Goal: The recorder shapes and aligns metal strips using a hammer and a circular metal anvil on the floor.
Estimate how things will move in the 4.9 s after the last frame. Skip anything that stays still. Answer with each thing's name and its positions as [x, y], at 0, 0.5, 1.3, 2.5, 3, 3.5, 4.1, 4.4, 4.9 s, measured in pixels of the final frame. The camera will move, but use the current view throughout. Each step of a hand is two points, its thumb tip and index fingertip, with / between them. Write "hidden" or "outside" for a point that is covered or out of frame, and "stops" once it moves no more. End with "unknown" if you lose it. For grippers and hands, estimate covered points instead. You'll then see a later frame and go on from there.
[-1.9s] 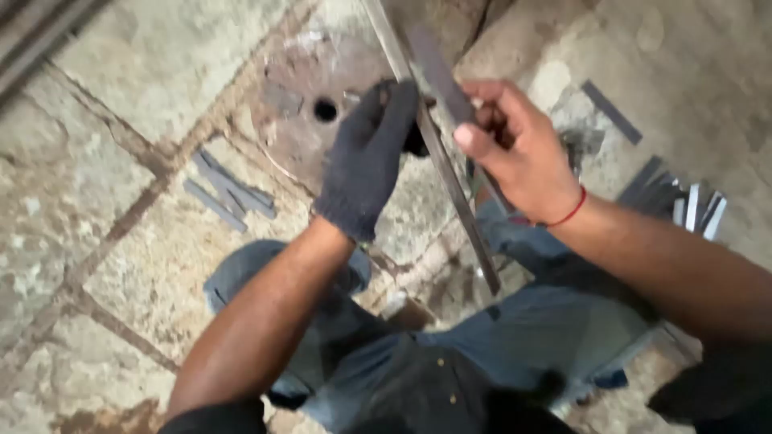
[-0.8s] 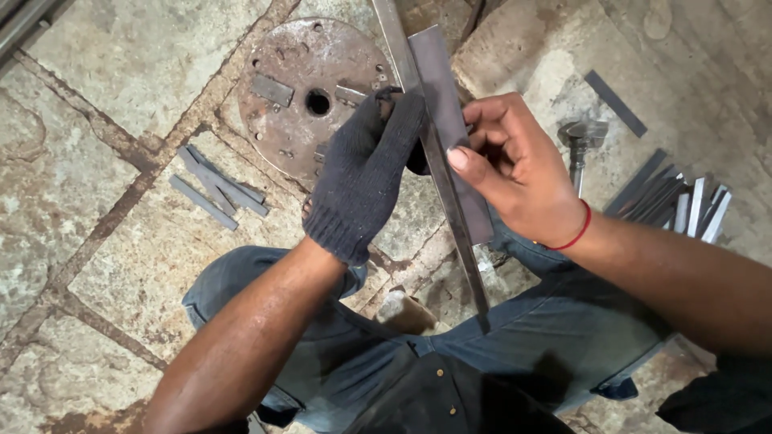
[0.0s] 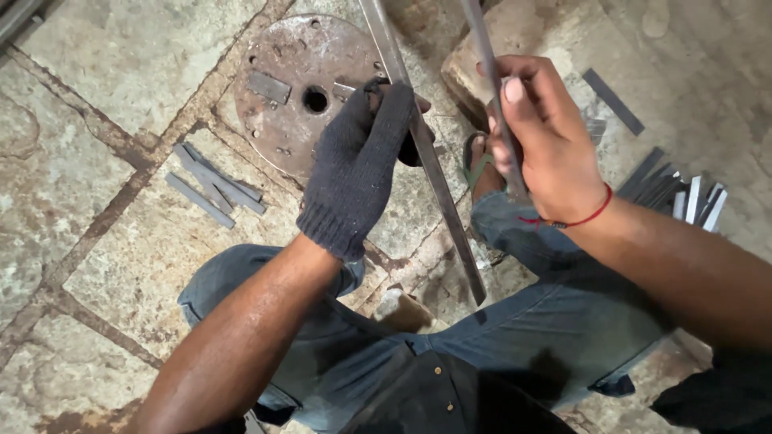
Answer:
flat grey metal strip: [497, 90] [454, 121] [448, 124] [442, 131] stops
long steel straightedge bar: [417, 127] [421, 129] [418, 128] [417, 143] stops
left hand: [402, 95]/[425, 111] [403, 95]/[421, 104] [406, 102]/[418, 94] [402, 99]/[417, 101] [405, 103]/[419, 102] [404, 100]/[415, 110] [404, 102]/[414, 116] [404, 100]/[416, 116] [407, 100]/[417, 105]
right hand: [509, 86]/[488, 78] [460, 135]/[453, 117] [453, 139]/[444, 117] [451, 143]/[439, 120] [453, 142]/[437, 119] [451, 143]/[435, 120] [451, 142]/[437, 120] stops

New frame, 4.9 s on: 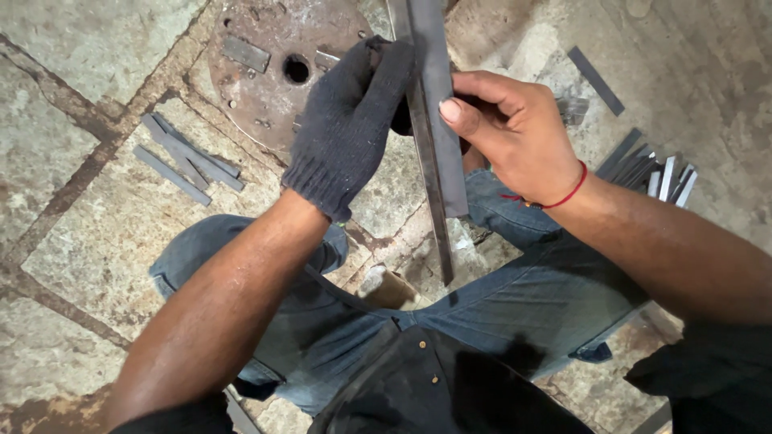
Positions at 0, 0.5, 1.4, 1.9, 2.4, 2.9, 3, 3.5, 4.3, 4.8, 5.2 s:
flat grey metal strip: [439, 99] [415, 106] [294, 93] [307, 88] [323, 69] [310, 80] [311, 81] [304, 81] [308, 78] stops
long steel straightedge bar: [415, 101] [236, 95] [202, 204] stops
steel-handled hammer: [573, 113] [573, 113] [573, 113] [573, 113] [530, 104] [506, 75] [469, 52] [301, 81] [291, 45] [286, 54] [289, 72]
left hand: [403, 61]/[411, 70] [216, 45]/[217, 48] [229, 194]/[201, 186] [303, 116]/[282, 94] [318, 106]/[295, 89] [308, 105]/[287, 83] [308, 106]/[288, 84] [304, 102]/[281, 85] [306, 111]/[285, 89] [304, 110]/[285, 86] [305, 102]/[284, 82]
right hand: [449, 110]/[434, 89] [425, 116]/[418, 88] [298, 111]/[286, 105] [309, 105]/[299, 99] [523, 129]/[557, 129] [529, 105]/[537, 105] [493, 91]/[502, 91] [344, 131]/[357, 118] [340, 101]/[351, 84] [344, 117]/[353, 104] [343, 132]/[353, 120]

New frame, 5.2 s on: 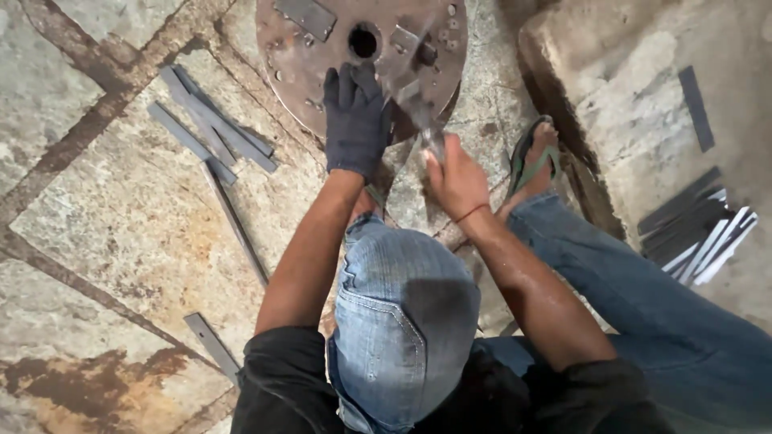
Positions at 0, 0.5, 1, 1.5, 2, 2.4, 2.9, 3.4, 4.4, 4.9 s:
steel-handled hammer: [432, 133] [427, 141] [432, 139] [434, 115] [463, 106] [441, 113] [457, 108] [470, 160] [426, 156] [411, 155]
left hand: [389, 105]/[369, 73] [390, 101]/[362, 70] [383, 108]/[376, 80] [383, 112]/[364, 74] [385, 114]/[364, 79] [387, 116]/[366, 75] [390, 116]/[369, 75] [377, 115]/[340, 87] [374, 128]/[345, 107] [375, 128]/[344, 106]
right hand: [429, 158]/[444, 143] [426, 162]/[440, 140] [427, 158]/[440, 135] [432, 137]/[448, 117] [449, 129]/[466, 110] [434, 139]/[451, 116] [447, 128]/[462, 113] [457, 175]/[473, 163] [423, 175]/[437, 159] [414, 175]/[430, 149]

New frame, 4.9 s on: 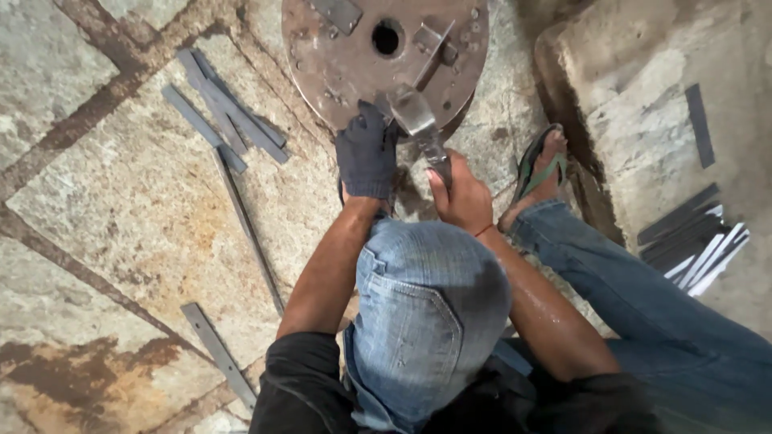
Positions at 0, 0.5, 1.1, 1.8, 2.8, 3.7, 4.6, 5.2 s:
flat grey metal strip: [422, 72] [422, 73] [413, 90] [413, 89] [423, 79] [425, 84] [415, 118] [484, 144]
steel-handled hammer: [434, 152] [441, 154] [458, 117] [469, 116] [434, 162] [460, 99] [478, 194] [472, 216]
left hand: [395, 126]/[365, 101] [394, 125]/[367, 102] [387, 133]/[362, 113] [388, 129]/[364, 112] [390, 124]/[365, 101] [394, 126]/[373, 111] [398, 126]/[385, 106] [331, 198]/[328, 197]
right hand: [432, 174]/[448, 149] [435, 169]/[449, 147] [451, 142]/[466, 130] [454, 135]/[472, 122] [430, 181]/[444, 162] [454, 127]/[473, 119] [465, 188]/[479, 182] [488, 154]/[478, 153]

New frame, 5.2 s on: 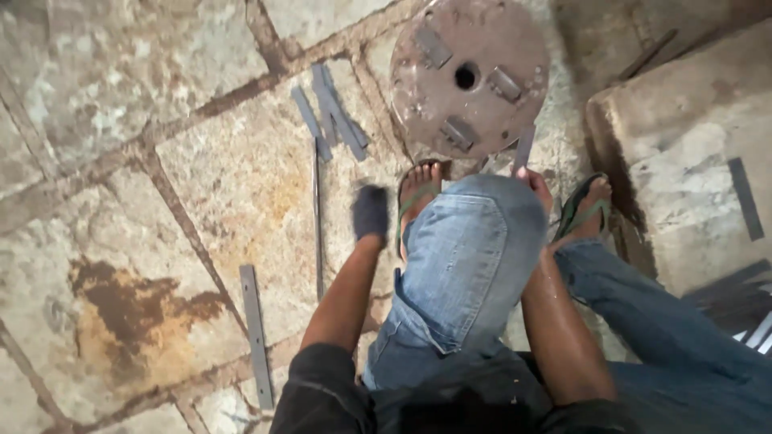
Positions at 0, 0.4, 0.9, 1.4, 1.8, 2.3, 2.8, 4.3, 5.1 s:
flat grey metal strip: [522, 163] [612, 122] outside outside outside outside outside outside outside
long steel straightedge bar: [318, 223] [308, 183] [299, 154] outside outside outside outside outside outside
left hand: [384, 191]/[380, 193] [316, 219]/[305, 219] [316, 195]/[314, 183] outside outside outside outside outside outside
right hand: [524, 171]/[516, 170] [613, 127]/[613, 120] outside outside outside outside outside outside outside

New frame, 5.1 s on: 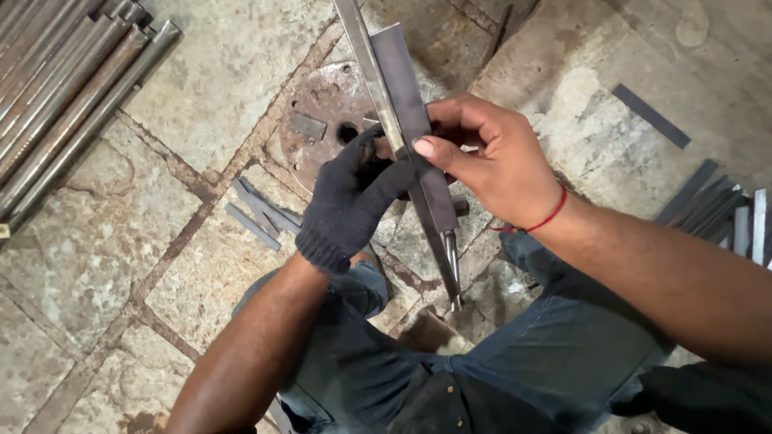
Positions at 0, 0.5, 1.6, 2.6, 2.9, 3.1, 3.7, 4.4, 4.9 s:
flat grey metal strip: [414, 129] [417, 125] [415, 136] [414, 136] [414, 134] [414, 134] [382, 133] [377, 173] [375, 176]
long steel straightedge bar: [397, 139] [400, 140] [395, 143] [395, 144] [395, 144] [396, 144] [325, 134] [277, 293] [282, 275]
left hand: [412, 167]/[405, 161] [409, 172]/[406, 153] [404, 170]/[404, 140] [402, 171]/[403, 152] [401, 169]/[400, 140] [401, 170]/[401, 142] [335, 147]/[333, 135] [298, 299]/[286, 306] [335, 252]/[324, 254]
right hand: [421, 151]/[420, 126] [425, 145]/[421, 119] [424, 151]/[418, 129] [423, 154]/[417, 131] [423, 154]/[418, 129] [424, 153]/[418, 130] [396, 152]/[396, 126] [383, 199]/[374, 196] [378, 187]/[371, 182]

